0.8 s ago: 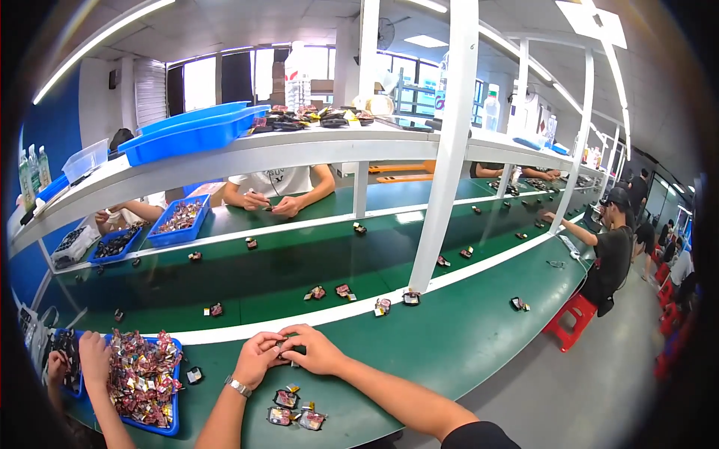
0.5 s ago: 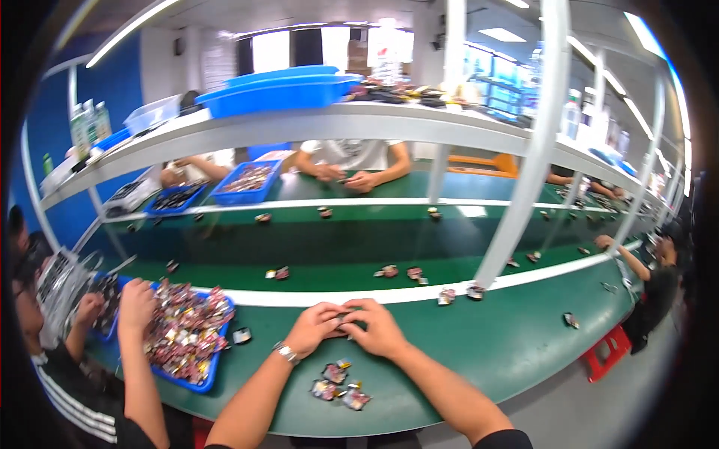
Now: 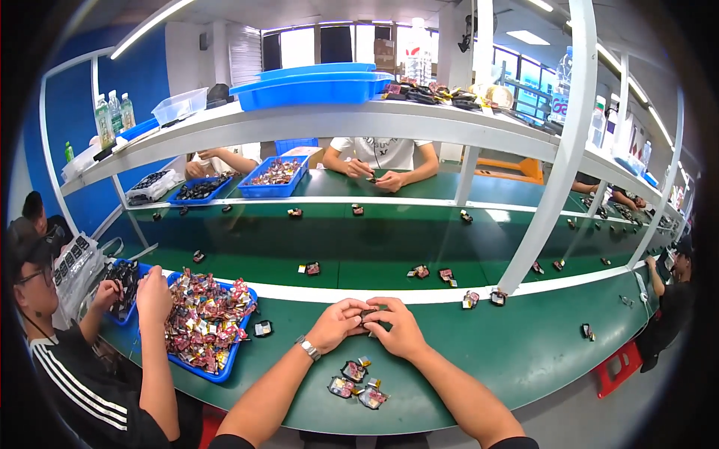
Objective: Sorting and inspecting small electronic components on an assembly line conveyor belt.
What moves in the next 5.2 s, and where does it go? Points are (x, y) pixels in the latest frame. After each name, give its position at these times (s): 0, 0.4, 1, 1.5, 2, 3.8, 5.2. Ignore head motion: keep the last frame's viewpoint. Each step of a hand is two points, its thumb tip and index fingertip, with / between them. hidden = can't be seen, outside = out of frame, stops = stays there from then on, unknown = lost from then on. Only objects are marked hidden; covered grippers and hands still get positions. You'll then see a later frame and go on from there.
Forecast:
small black-cased red circuit module: (365, 318) (368, 319) (368, 316) (371, 316) (370, 316) (422, 271) (422, 271)
small black-cased red circuit module: (419, 272) (419, 272) (419, 272) (419, 272) (419, 272) (464, 271) (368, 317)
right hand: (369, 325)/(367, 319) (371, 325)/(368, 318) (369, 324)/(366, 315) (368, 323)/(364, 315) (364, 322)/(361, 312) (465, 278)/(472, 263) (371, 318)/(369, 312)

